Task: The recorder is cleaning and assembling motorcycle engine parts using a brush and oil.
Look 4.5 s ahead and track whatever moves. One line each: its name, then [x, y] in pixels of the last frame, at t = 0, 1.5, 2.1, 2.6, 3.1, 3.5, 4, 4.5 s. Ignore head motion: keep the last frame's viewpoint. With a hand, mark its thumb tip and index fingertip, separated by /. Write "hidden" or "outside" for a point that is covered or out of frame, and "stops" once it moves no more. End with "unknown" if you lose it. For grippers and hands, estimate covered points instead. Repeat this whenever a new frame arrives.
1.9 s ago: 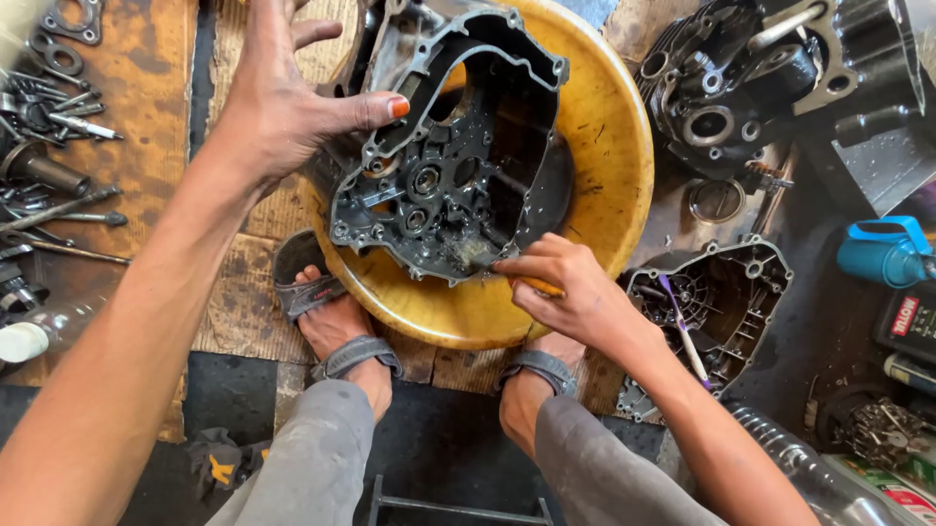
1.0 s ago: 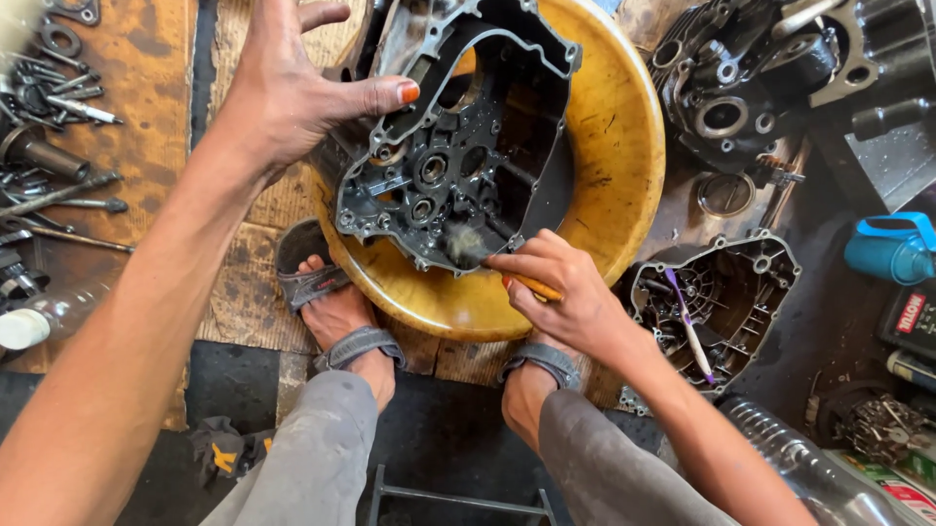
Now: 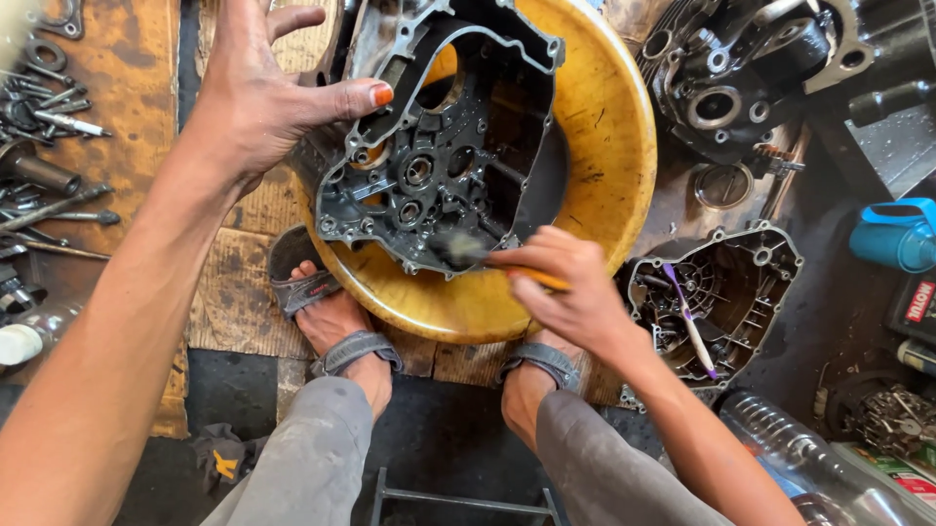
paintbrush with orange handle: [505, 264] [481, 258] [482, 256] [600, 256] [543, 242] stops
left hand: [380, 105]/outside [381, 107]/outside [378, 105]/outside [373, 100]/outside [373, 100]/outside [369, 99]/[336, 5] stops
right hand: [520, 274]/[496, 258] [483, 275]/[470, 240] [484, 264]/[475, 240] [608, 264]/[593, 244] [539, 283]/[501, 238] [461, 249]/[438, 201] [460, 256]/[436, 205] [463, 256]/[435, 214]

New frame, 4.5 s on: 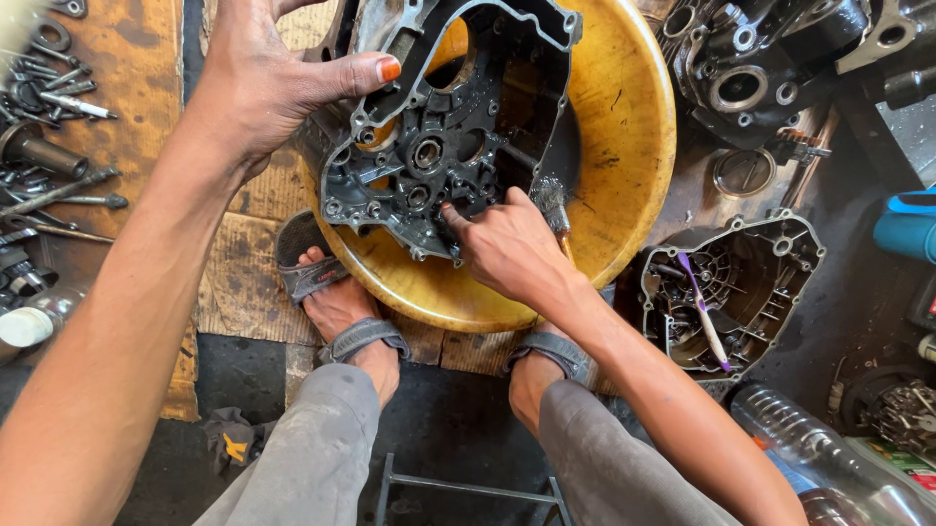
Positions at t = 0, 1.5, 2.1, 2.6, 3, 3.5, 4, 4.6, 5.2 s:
paintbrush with orange handle: [560, 232] [570, 237] [496, 205] [454, 205] [483, 250] [531, 203] [515, 250] [513, 241] [572, 230]
right hand: [478, 243]/[449, 201] [577, 255]/[595, 251] [540, 226]/[540, 197] [460, 215]/[442, 189] [496, 266]/[479, 249] [524, 227]/[521, 215] [510, 265]/[502, 244] [521, 257]/[515, 238] [567, 234]/[561, 222]

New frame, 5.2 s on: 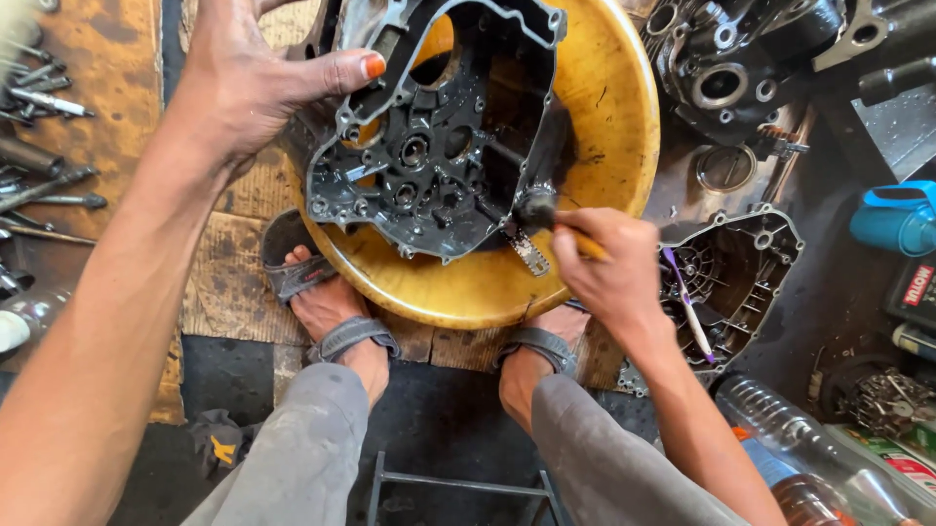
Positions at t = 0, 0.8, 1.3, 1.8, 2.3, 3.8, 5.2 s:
grey metal crankcase half: [430, 117] [434, 123] [438, 121] [434, 124] [412, 133] [456, 138] [518, 149]
paintbrush with orange handle: [562, 226] [525, 203] [534, 189] [556, 228] [518, 147] [583, 233] hidden
left hand: [372, 77]/outside [379, 84]/outside [389, 81]/outside [392, 82]/outside [377, 81]/outside [425, 149]/[365, 26] [571, 163]/[512, 42]
right hand: [557, 231]/[551, 218] [524, 211]/[519, 198] [548, 182]/[547, 167] [558, 237]/[554, 212] [502, 143]/[509, 148] [582, 240]/[587, 221] [550, 216]/[535, 191]

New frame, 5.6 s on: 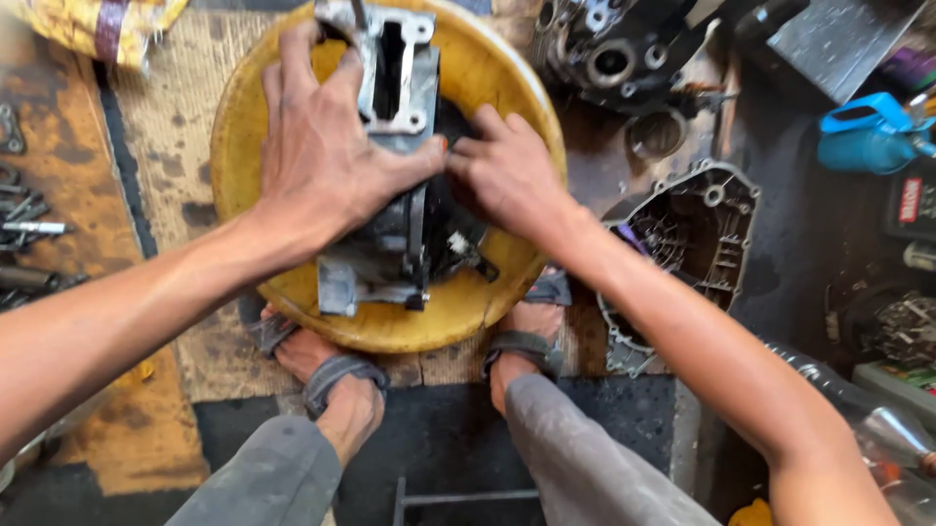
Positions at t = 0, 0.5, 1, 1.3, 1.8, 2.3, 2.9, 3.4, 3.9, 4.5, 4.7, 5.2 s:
left hand: [433, 152]/[363, 69] [436, 144]/[364, 70] [436, 144]/[361, 72] [438, 145]/[373, 74] [444, 146]/[374, 77] stops
right hand: [457, 200]/[448, 185] [460, 184]/[449, 183] [468, 200]/[460, 191] [463, 186]/[445, 182] [462, 187]/[454, 179] [478, 212]/[457, 181] [465, 159]/[457, 139] [466, 183]/[458, 148] [461, 214]/[437, 197] [459, 187]/[450, 180] [457, 203]/[442, 187] [448, 170]/[454, 168]

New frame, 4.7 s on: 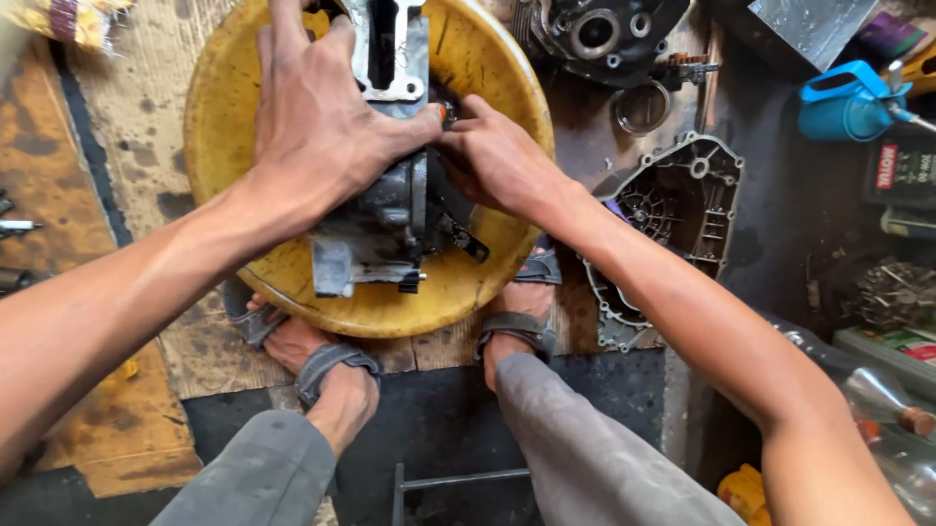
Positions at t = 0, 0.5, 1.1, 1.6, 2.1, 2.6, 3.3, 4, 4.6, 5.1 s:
grey metal crankcase half: [374, 142] [378, 138] [376, 140] [378, 137] [374, 140] [375, 139] [373, 135] [387, 156] [395, 145] [401, 143]
left hand: [436, 118]/[355, 52] [435, 114]/[355, 40] [433, 116]/[362, 51] [428, 116]/[361, 49] [429, 117]/[349, 49] [427, 116]/[367, 52] [437, 117]/[341, 23] [451, 149]/[354, 28] [458, 144]/[368, 77] [453, 155]/[362, 52]
right hand: [452, 183]/[436, 167] [441, 148]/[447, 146] [432, 151]/[433, 163] [439, 159]/[442, 172] [445, 175]/[436, 165] [440, 163]/[435, 162] [468, 188]/[478, 179] [485, 149]/[466, 122] [483, 141]/[468, 109] [487, 157]/[473, 131]

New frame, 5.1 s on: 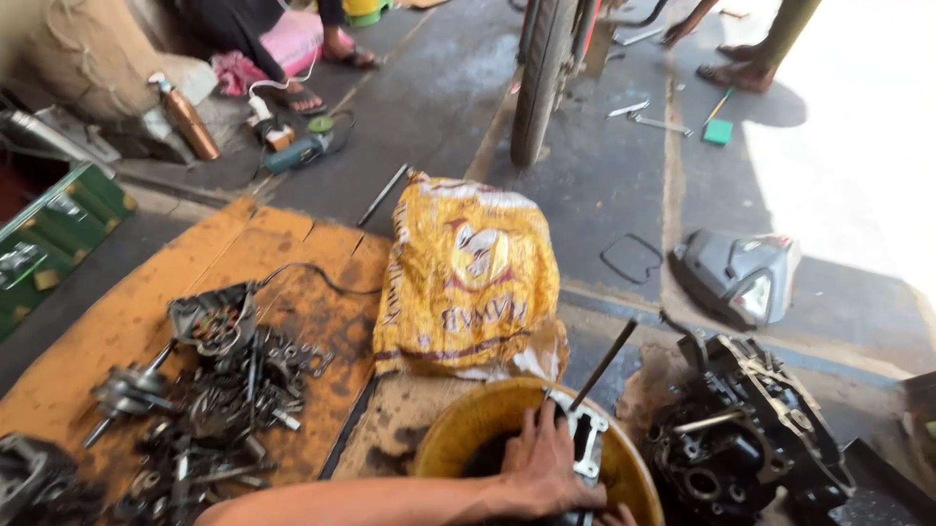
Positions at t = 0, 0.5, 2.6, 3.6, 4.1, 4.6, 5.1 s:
grey metal crankcase half: [563, 482] [550, 497] [556, 488] [547, 452] [553, 457] [526, 443] [563, 454]
left hand: [598, 501]/[554, 426] [596, 510]/[539, 395] [599, 515]/[535, 403] [548, 492]/[523, 407] outside/[507, 418] [492, 525]/[472, 427] outside/[502, 429]
right hand: outside/[586, 510] outside unknown

